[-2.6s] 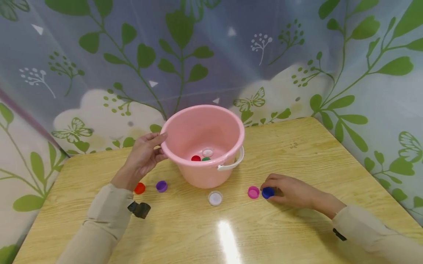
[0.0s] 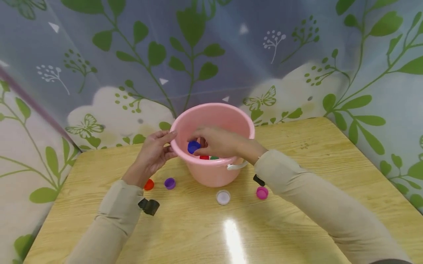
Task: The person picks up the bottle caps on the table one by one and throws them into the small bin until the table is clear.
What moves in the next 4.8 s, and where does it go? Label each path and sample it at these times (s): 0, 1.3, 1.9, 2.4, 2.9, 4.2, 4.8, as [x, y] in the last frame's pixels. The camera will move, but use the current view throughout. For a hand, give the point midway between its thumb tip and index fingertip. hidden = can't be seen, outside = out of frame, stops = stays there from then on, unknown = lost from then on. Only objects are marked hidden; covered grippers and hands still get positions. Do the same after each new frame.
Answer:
blue bottle cap: [194, 147] [207, 151] stops
magenta bottle cap: [262, 193] [262, 193] [262, 193] [264, 193] [265, 190] [231, 111] [218, 123]
right hand: [191, 149] [257, 122] [257, 188] [257, 193] [258, 188] [225, 113] [214, 126]

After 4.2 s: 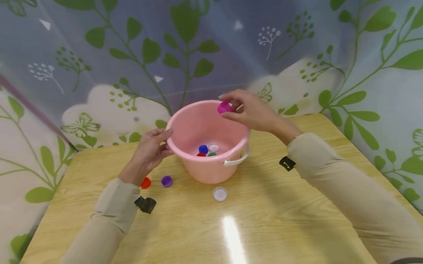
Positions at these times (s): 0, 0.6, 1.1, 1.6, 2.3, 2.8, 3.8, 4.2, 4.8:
magenta bottle cap: [225, 109] [212, 120] [213, 123] [227, 152] stops
large white bottle cap: [220, 194] [220, 194] [220, 194] [220, 194] [220, 194] [220, 194] [221, 197] [224, 199] [234, 189]
right hand: [221, 111] [210, 123] [210, 126] [210, 126] [217, 115] [217, 189] [221, 195] [220, 197] [229, 191]

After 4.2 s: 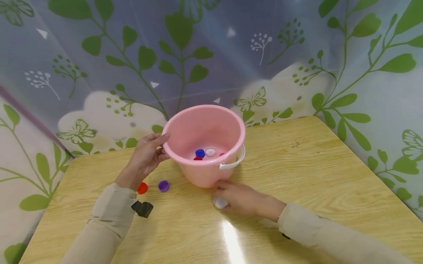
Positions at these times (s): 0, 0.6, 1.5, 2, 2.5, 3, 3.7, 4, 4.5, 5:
large white bottle cap: [220, 202] [229, 191] [222, 124] [212, 123] [212, 129] [208, 148] hidden hidden hidden hidden
right hand: [216, 200] [225, 193] [217, 128] [207, 127] [207, 131] [208, 125] [237, 113] [234, 119] stops

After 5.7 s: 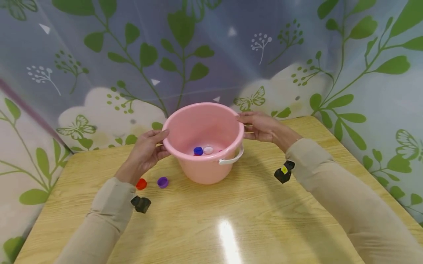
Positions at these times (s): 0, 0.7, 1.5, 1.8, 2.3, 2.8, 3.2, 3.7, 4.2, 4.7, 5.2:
orange-red bottle cap: [141, 184] [141, 184] [141, 184] [141, 182] [141, 182] [137, 169] [135, 134] [175, 116] [194, 130] [194, 134] hidden
left hand: [172, 132] [163, 135] [151, 176] [149, 180] [148, 181] [145, 167] [144, 134] [180, 119] [200, 131] [198, 137] [199, 129]

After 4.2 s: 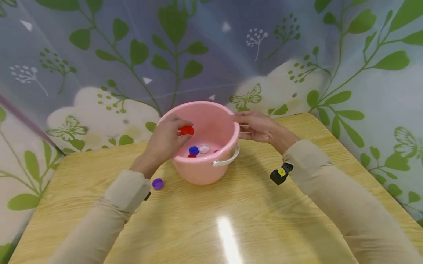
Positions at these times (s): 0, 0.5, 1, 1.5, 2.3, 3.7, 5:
purple bottle cap: [157, 184] [157, 184] [157, 184] [157, 184] [157, 182] [134, 150] [204, 114]
left hand: [194, 131] [193, 137] [193, 129] [140, 130] [166, 179] [144, 149] [208, 119]

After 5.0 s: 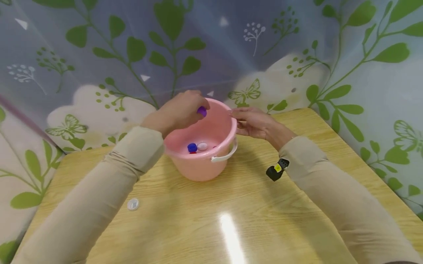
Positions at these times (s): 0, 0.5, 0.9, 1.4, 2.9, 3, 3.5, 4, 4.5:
purple bottle cap: [202, 111] [205, 119] [215, 145] stops
small white bottle cap: [133, 205] [133, 205] [133, 205] [133, 205] [134, 203] [134, 202] [124, 164] [145, 126] [183, 126]
left hand: [206, 116] [211, 122] [189, 112] [136, 135] [142, 201] [143, 200] [137, 163] [156, 128] [190, 127]

